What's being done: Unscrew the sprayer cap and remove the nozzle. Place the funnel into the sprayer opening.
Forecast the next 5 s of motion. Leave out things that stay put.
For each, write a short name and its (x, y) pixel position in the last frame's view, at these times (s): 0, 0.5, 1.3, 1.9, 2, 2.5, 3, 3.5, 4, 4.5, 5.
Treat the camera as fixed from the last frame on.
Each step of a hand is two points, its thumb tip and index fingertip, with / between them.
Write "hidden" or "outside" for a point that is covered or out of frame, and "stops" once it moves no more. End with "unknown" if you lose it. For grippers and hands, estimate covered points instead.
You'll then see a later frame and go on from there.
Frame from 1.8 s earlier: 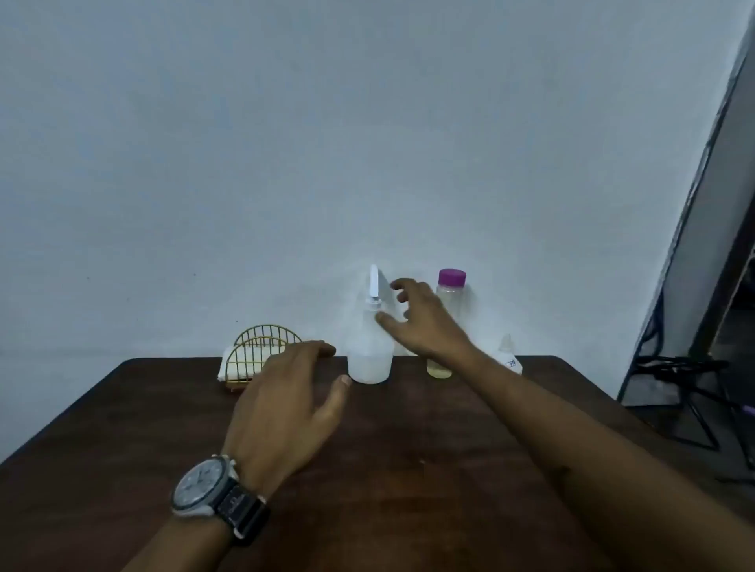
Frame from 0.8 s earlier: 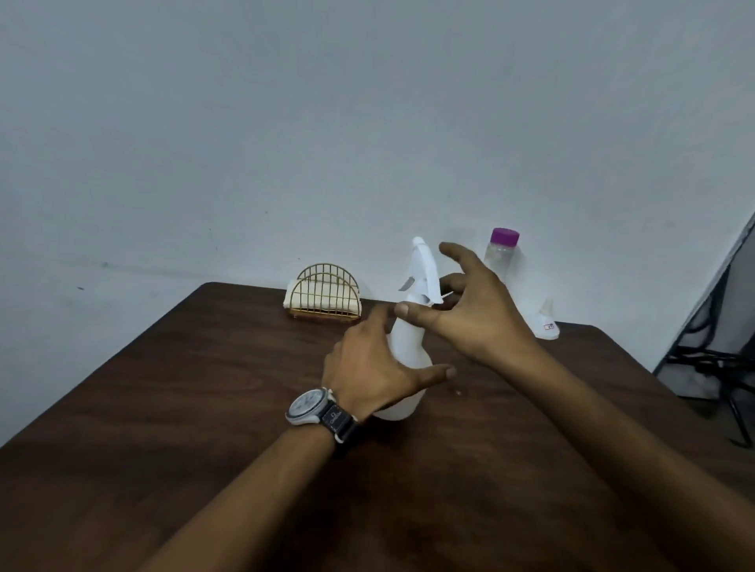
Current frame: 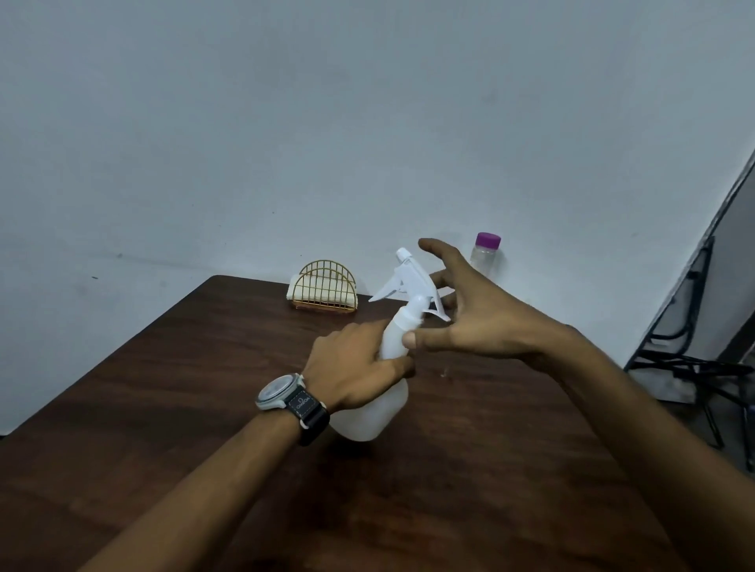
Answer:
white plastic spray bottle body: (374, 396) (373, 398) (375, 404) (365, 396) (363, 395) (340, 392) (329, 390) (347, 383) (396, 403) (399, 413) (404, 407)
white trigger spray nozzle with tube: (414, 283) (417, 289) (426, 295) (445, 282) (457, 272) (504, 260) (546, 268) (523, 348) (517, 406) stops
left hand: (414, 360)/(405, 349) (413, 365)/(403, 351) (413, 370)/(402, 355) (401, 364)/(386, 350) (399, 363)/(384, 348) (379, 357)/(360, 342) (365, 352)/(343, 344) (382, 334)/(357, 344) (418, 360)/(399, 363) (429, 382)/(399, 390) (428, 383)/(409, 389)
right hand: (400, 332)/(413, 243) (409, 334)/(414, 248) (393, 333)/(411, 264) (432, 322)/(425, 259) (441, 309)/(440, 246) (486, 294)/(489, 237) (519, 293)/(544, 238) (501, 343)/(511, 332) (491, 398)/(532, 392) (507, 357)/(526, 368) (506, 322)/(529, 312)

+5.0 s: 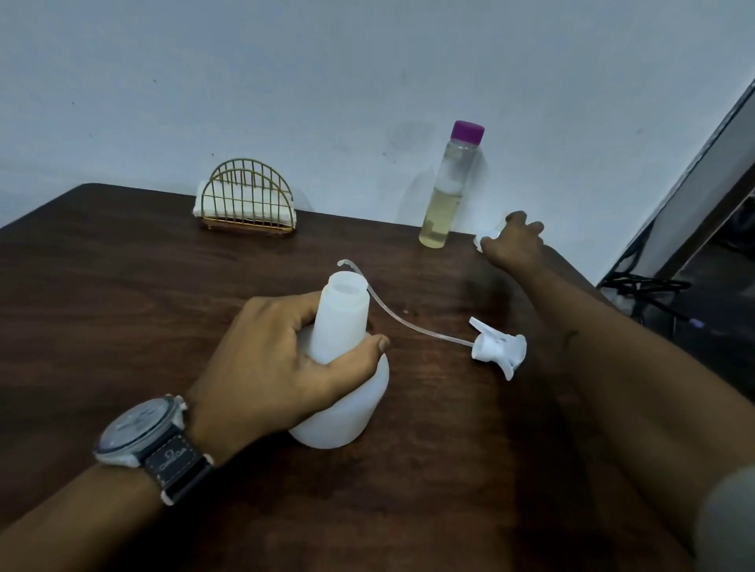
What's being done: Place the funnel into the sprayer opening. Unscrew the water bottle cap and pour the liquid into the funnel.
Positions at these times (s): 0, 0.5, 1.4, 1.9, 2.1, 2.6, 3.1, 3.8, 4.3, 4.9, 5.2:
white plastic funnel: (486, 238) (491, 228) (444, 208) (377, 192) (360, 234) (354, 245) (355, 235) (355, 242) stops
left hand: (385, 335)/(357, 341) (386, 334)/(361, 340) (381, 333)/(338, 350) (379, 333)/(343, 337) (379, 333)/(346, 335) (375, 332)/(346, 337) (378, 336)/(367, 327) (366, 364)/(356, 293) (280, 343)/(286, 320) (291, 339)/(282, 321) (291, 342)/(278, 321)
right hand: (482, 243)/(509, 229) (473, 239)/(483, 232) (478, 165)/(420, 221) (407, 136)/(366, 231) (382, 178)/(350, 258) (314, 337)/(372, 143) (320, 296)/(367, 151) (395, 166)/(402, 116) (462, 215)/(483, 199) (436, 156)/(468, 119) (441, 164)/(468, 121)

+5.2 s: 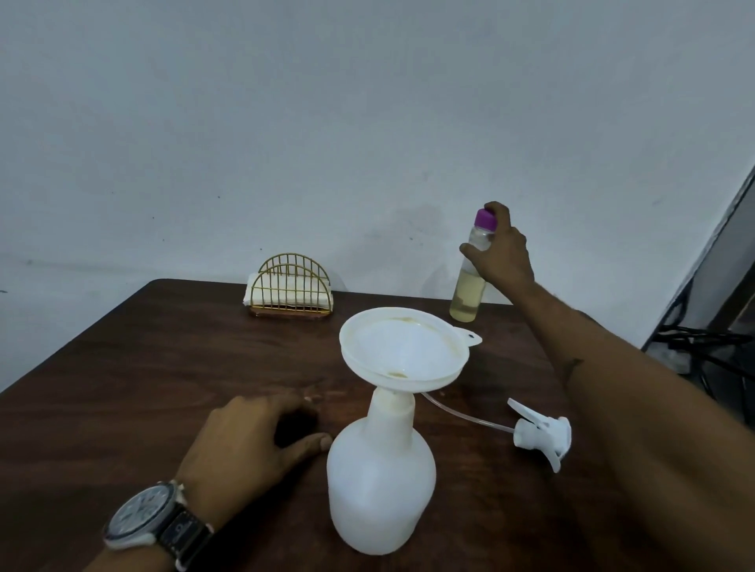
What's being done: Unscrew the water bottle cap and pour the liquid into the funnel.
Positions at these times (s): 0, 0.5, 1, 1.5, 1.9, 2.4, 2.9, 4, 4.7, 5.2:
tall clear water bottle: (472, 276) (708, 131) hidden hidden hidden hidden hidden hidden hidden hidden
purple bottle cap: (486, 219) outside hidden hidden hidden hidden hidden hidden hidden hidden
left hand: (335, 436)/(322, 411) (331, 436)/(318, 421) (242, 302)/(248, 293) unknown
right hand: (466, 248)/(487, 209) (563, 93)/outside unknown

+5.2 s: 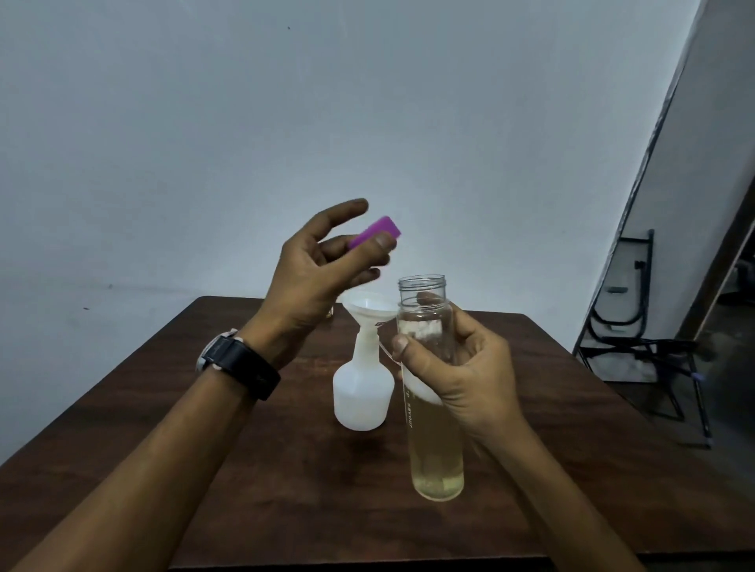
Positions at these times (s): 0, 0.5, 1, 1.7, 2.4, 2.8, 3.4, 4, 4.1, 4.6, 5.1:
tall clear water bottle: (432, 390) (444, 391) (448, 392) (458, 373) (455, 340) (473, 335) (476, 329) (473, 322) (474, 322) stops
purple bottle cap: (376, 233) (295, 331) (300, 411) stops
left hand: (385, 240)/(367, 206) (317, 339)/(294, 303) (318, 427)/(301, 371) (409, 312)/(360, 251) (393, 325)/(351, 249) (396, 323)/(352, 250) (397, 325)/(354, 253) stops
right hand: (397, 339)/(405, 308) (421, 348)/(426, 321) (422, 351)/(430, 326) (426, 338)/(436, 307) (417, 318)/(435, 275) (419, 327)/(428, 289) (419, 326)/(416, 288) (416, 322)/(413, 292) (416, 322)/(412, 290) stops

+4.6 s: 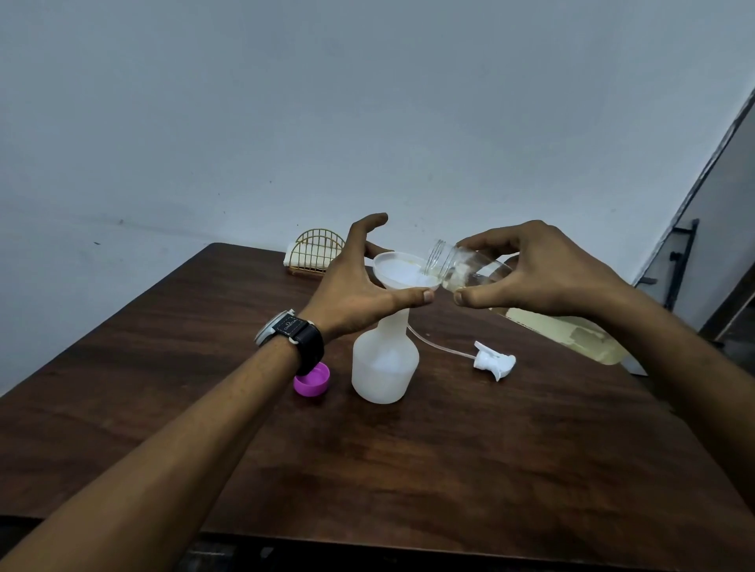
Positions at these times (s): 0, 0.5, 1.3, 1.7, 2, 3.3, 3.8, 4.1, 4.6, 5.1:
tall clear water bottle: (526, 303) (529, 298) (534, 292) stops

